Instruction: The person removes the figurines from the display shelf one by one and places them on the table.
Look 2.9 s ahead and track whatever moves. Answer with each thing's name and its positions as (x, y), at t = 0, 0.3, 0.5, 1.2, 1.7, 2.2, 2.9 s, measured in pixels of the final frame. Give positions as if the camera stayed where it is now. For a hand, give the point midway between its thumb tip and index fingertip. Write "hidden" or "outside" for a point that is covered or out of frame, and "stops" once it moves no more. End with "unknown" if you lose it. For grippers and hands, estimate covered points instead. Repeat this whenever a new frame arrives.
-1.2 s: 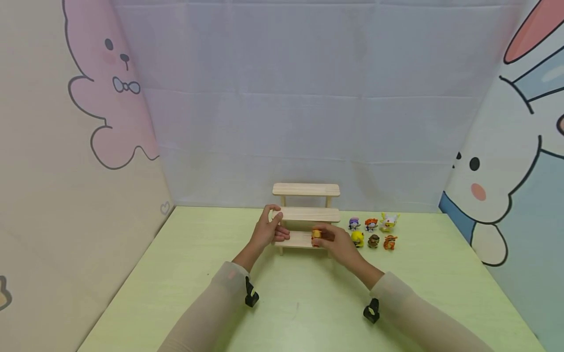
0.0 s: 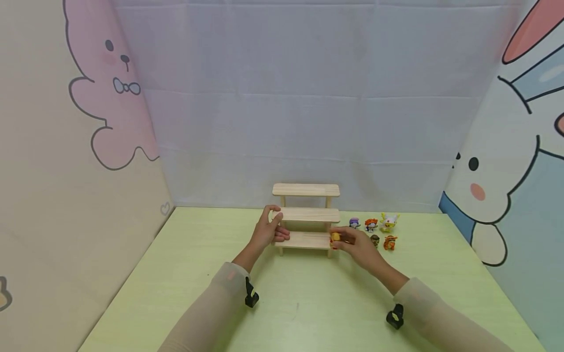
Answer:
small orange and yellow figurine: (336, 240) (339, 240) (341, 241) (353, 246) (355, 251) (357, 257) (359, 259)
right hand: (330, 237) (333, 238) (336, 238) (348, 244) (350, 249) (352, 254) (354, 257)

